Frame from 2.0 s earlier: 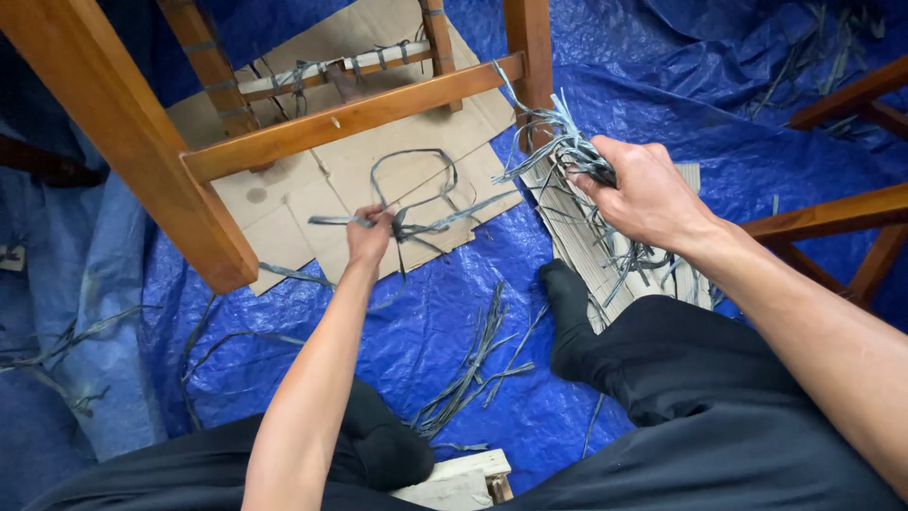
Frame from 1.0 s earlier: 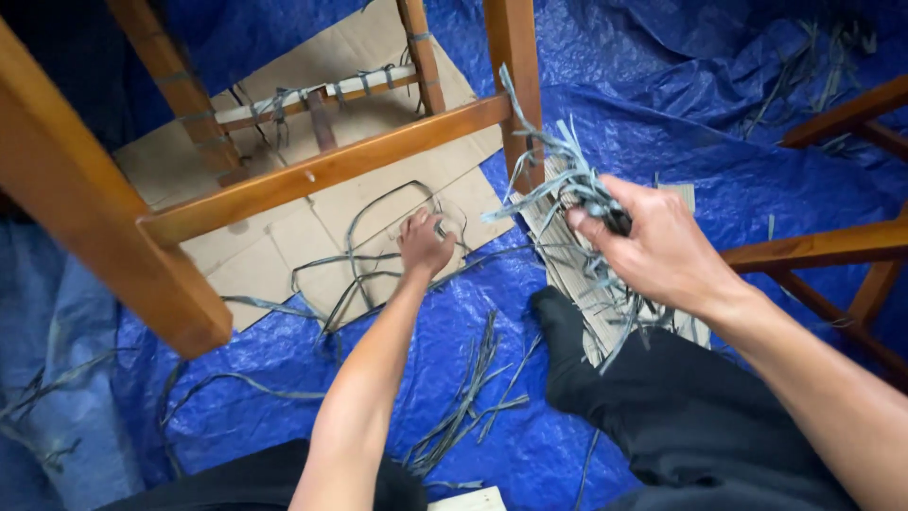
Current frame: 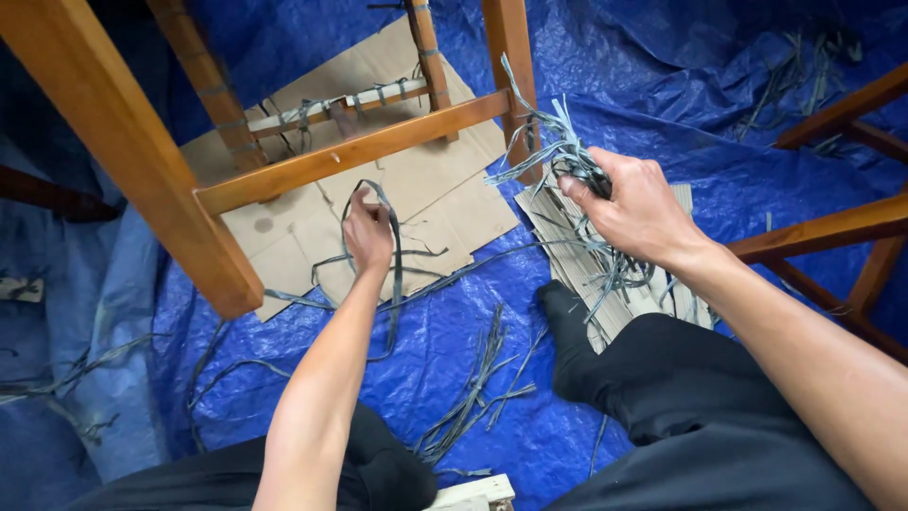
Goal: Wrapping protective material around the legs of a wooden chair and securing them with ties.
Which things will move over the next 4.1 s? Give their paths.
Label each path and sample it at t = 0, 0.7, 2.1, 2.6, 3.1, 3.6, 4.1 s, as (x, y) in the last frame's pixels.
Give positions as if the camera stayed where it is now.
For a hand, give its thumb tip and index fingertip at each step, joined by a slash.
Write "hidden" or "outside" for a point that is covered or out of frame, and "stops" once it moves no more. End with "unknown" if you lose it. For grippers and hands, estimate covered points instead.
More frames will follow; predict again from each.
large bundle of grey plastic ties: (589, 182) (564, 189) (580, 191) (535, 239) (500, 306) (507, 339) (503, 336)
small bunch of grey plastic ties: (471, 395) (471, 395) (462, 293) (502, 270) hidden hidden hidden
short grey plastic tie: (380, 213) (537, 184) hidden hidden hidden hidden hidden
left hand: (380, 209)/(371, 194) (532, 162)/(544, 153) (475, 291)/(473, 293) (527, 253)/(525, 256) (480, 290)/(493, 285) (422, 309)/(416, 315) (384, 350)/(383, 344)
right hand: (563, 182)/(574, 183) (530, 199)/(538, 192) (550, 193)/(543, 184) (523, 243)/(525, 247) (500, 316)/(505, 291) (492, 325)/(500, 317) (492, 317)/(499, 318)

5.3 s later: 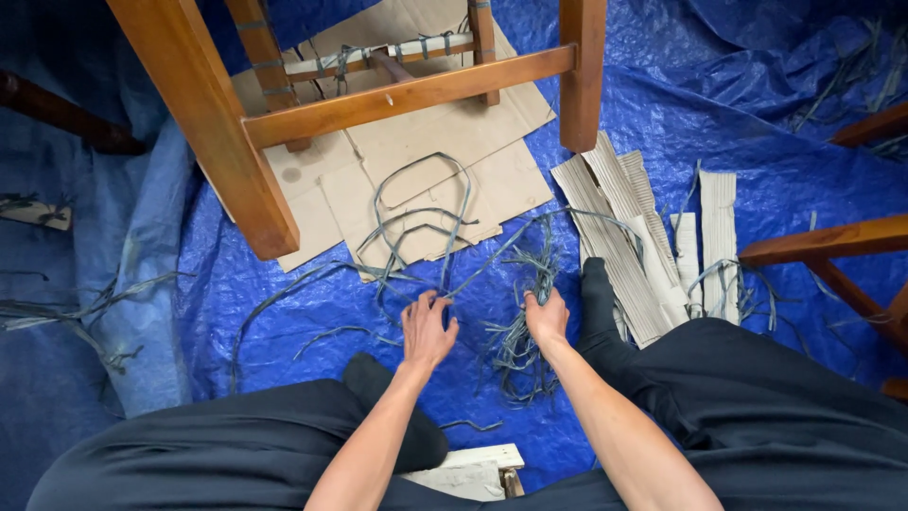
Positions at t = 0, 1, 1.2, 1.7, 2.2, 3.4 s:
long looped grey plastic tie: (418, 220) (418, 220) (418, 220) (418, 220) (392, 258) (396, 266)
left hand: (454, 319)/(447, 301) (369, 268)/(353, 256) (323, 273)/(302, 267) (427, 287)/(385, 258) (418, 286)/(413, 276) (399, 285)/(396, 273)
right hand: (528, 292)/(535, 292) (516, 305)/(523, 301) (517, 309)/(526, 300) (526, 301)/(536, 299) stops

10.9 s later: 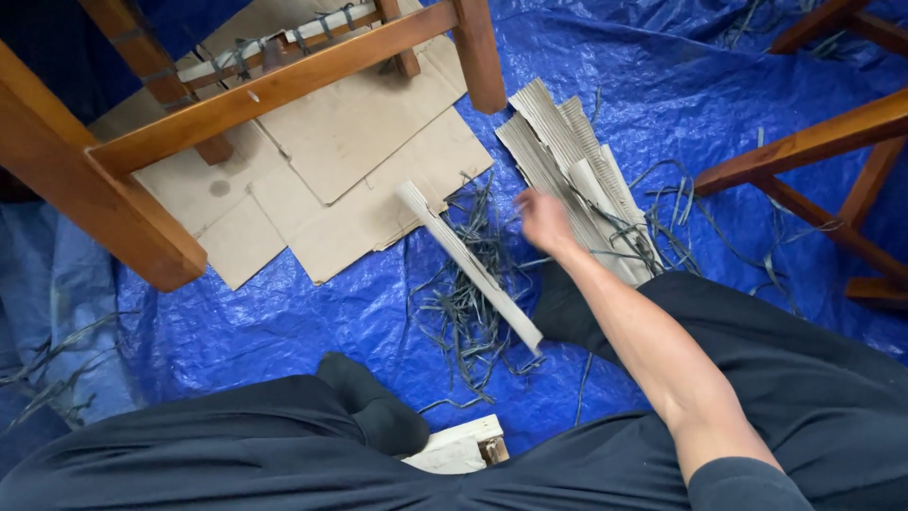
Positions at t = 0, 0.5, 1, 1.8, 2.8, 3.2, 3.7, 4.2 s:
long corrugated cardboard strip: (471, 267) (471, 267) (445, 283) (363, 277) outside outside outside outside
right hand: (527, 210)/(521, 203) (493, 234)/(502, 229) (436, 282)/(446, 256) (410, 275)/(416, 265) (154, 159)/(172, 161) (108, 130)/(133, 143) (106, 123)/(130, 117) (101, 132)/(125, 122)

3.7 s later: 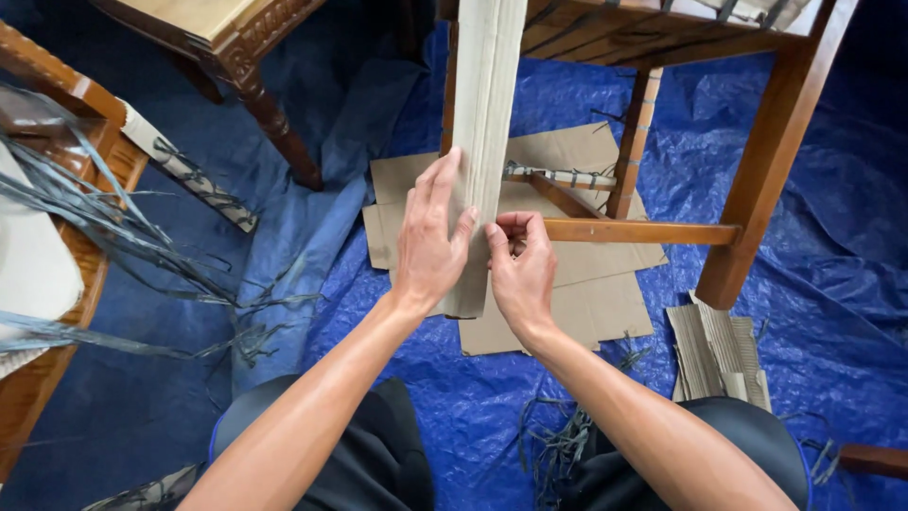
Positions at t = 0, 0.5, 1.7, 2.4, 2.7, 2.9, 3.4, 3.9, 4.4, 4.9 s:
long corrugated cardboard strip: (480, 142) (475, 168) (480, 220) (474, 198) (468, 189) (472, 183) (475, 170) (473, 169) (473, 164) (486, 165)
single dark grey plastic tie: hidden hidden (554, 426) (564, 238) (522, 232) (507, 274) (506, 266) (506, 269) (497, 252) (520, 245)
left hand: (471, 216)/(453, 150) (468, 218)/(451, 153) (483, 227)/(448, 174) (475, 226)/(445, 144) (470, 231)/(438, 148) (472, 237)/(420, 155) (482, 246)/(448, 205) (483, 250)/(447, 202) (476, 247)/(451, 214) (467, 243)/(445, 231)
right hand: (490, 224)/(499, 225) (485, 229)/(497, 227) (546, 409)/(550, 397) (564, 241)/(577, 256) (521, 230)/(520, 240) (503, 242)/(494, 244) (498, 228)/(485, 228) (496, 234)/(480, 232) (507, 249)/(500, 266) (506, 241)/(517, 251)

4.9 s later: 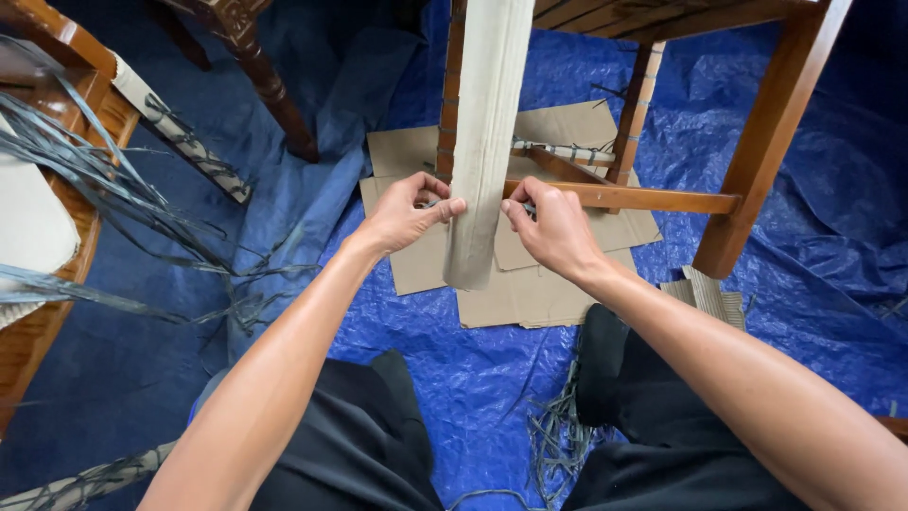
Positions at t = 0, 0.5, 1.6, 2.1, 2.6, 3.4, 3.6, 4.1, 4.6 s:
single dark grey plastic tie: (516, 209) (510, 215) (462, 217) (456, 219) (462, 212) (459, 204) (460, 214) (456, 196) (456, 188)
left hand: (465, 206)/(444, 195) (466, 208)/(448, 218) (457, 210)/(449, 207) (471, 217)/(459, 217) (441, 196)/(455, 187) (452, 195)/(448, 205) (462, 192)/(457, 222) (445, 184)/(460, 196) (420, 159)/(443, 178)
right hand: (504, 202)/(514, 213) (508, 209)/(519, 208) (476, 205)/(473, 200) (469, 208)/(462, 201) (472, 212)/(453, 211) (474, 209)/(476, 200) (467, 221)/(468, 211) (466, 209)/(474, 202) (476, 207)/(483, 198)

